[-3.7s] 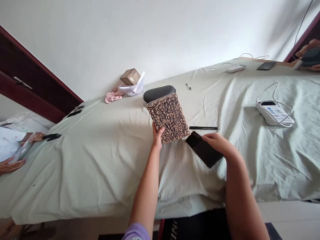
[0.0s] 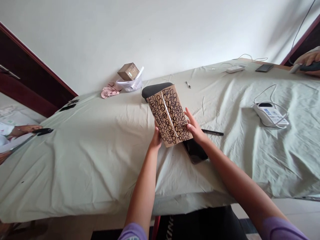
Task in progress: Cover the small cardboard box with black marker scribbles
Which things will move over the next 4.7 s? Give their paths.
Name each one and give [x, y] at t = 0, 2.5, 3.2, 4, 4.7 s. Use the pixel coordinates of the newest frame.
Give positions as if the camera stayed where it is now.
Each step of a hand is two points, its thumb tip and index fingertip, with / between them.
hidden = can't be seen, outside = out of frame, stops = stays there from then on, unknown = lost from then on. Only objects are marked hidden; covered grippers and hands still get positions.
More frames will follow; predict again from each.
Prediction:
small cardboard box with black scribbles: [170, 116] [173, 124] [166, 116] [167, 117] [169, 118]
black marker pen: [211, 132] [211, 132] [211, 132] [209, 132] [197, 128]
left hand: [156, 125]/[164, 118] [142, 120]/[153, 116] [149, 124]/[147, 113] [158, 125]/[156, 117] [160, 125]/[158, 118]
right hand: [186, 124]/[184, 108] [185, 137]/[176, 118] [175, 140]/[184, 105] [191, 123]/[191, 121] [195, 129]/[197, 114]

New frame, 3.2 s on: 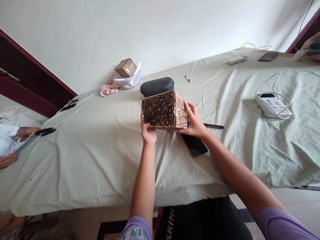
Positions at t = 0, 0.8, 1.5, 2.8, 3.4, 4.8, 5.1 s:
small cardboard box with black scribbles: [164, 111] [166, 112] [167, 113] [168, 117] [169, 116] [161, 111] [163, 111]
black marker pen: [212, 126] [208, 125] [197, 122] [175, 100] [176, 99] [198, 116] [192, 122]
left hand: [147, 120]/[145, 109] [157, 120]/[155, 113] [158, 120]/[157, 113] [162, 121]/[156, 111] [163, 122]/[156, 112] [154, 120]/[150, 112] [155, 120]/[151, 112]
right hand: [174, 134]/[182, 99] [190, 117]/[191, 115] [194, 123]/[197, 108] [165, 99]/[164, 100] [165, 96]/[167, 99] [195, 119]/[195, 115] [189, 124]/[187, 124]

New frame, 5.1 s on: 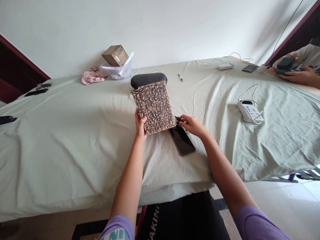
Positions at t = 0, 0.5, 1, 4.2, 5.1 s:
small cardboard box with black scribbles: [154, 108] [154, 108] [154, 107] [154, 120] [152, 108]
black smartphone: [182, 140] [182, 140] [182, 140] [151, 74] [190, 110]
black marker pen: [182, 121] [189, 119] [191, 131] [187, 127] [187, 127]
right hand: [179, 123]/[177, 122] [189, 122]/[188, 123] [186, 126]/[187, 126] [162, 63]/[139, 68] [193, 107]/[193, 107]

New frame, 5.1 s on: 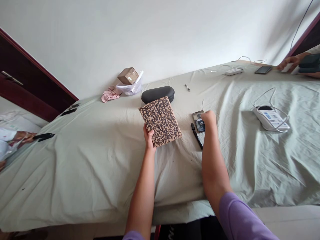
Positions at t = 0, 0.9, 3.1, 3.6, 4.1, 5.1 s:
small cardboard box with black scribbles: [162, 121] [160, 121] [159, 116] [160, 120] [167, 114] [165, 111]
left hand: [153, 130]/[148, 122] [152, 130]/[147, 122] [161, 132]/[149, 119] unknown
right hand: [203, 117]/[202, 116] [199, 118]/[203, 112] [166, 144]/[176, 114] [184, 119]/[175, 119] [187, 119]/[178, 115] [170, 146]/[186, 117]

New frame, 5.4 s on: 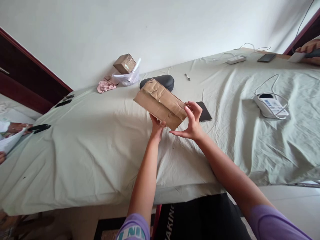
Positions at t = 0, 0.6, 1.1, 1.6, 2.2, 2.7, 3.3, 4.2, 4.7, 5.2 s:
small cardboard box with black scribbles: [161, 104] [164, 106] [161, 113] [156, 103] [157, 101] [165, 104] [163, 106] [172, 109] [168, 111] [169, 111]
black marker pen: [195, 123] [195, 123] [195, 123] [195, 123] [195, 123] [195, 123] [198, 125] [198, 100] [158, 107] [168, 105]
left hand: [165, 121]/[153, 106] [151, 112]/[161, 108] [148, 111]/[156, 109] unknown
right hand: [170, 133]/[186, 105] [171, 126]/[176, 103] [172, 126]/[163, 117] [173, 128]/[183, 99] [171, 127]/[187, 98] [185, 120]/[184, 99] [195, 120]/[196, 120] [200, 95]/[199, 90] [163, 99]/[160, 101] [157, 107]/[153, 102]

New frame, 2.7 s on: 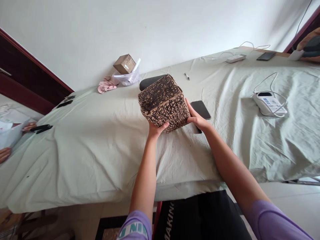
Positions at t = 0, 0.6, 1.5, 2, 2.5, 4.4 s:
small cardboard box with black scribbles: [164, 103] [162, 106] [171, 108] [167, 110] [168, 110] hidden
black marker pen: [198, 129] [196, 124] [205, 94] [169, 103] [172, 102] [199, 126]
left hand: [170, 123]/[151, 107] [168, 120]/[146, 108] [172, 123]/[152, 107] [165, 117]/[152, 107] [166, 117]/[153, 107] unknown
right hand: [184, 118]/[183, 98] [194, 119]/[195, 119] [197, 93]/[197, 89] [162, 98]/[159, 100] [156, 106]/[152, 102] [194, 126]/[191, 126]

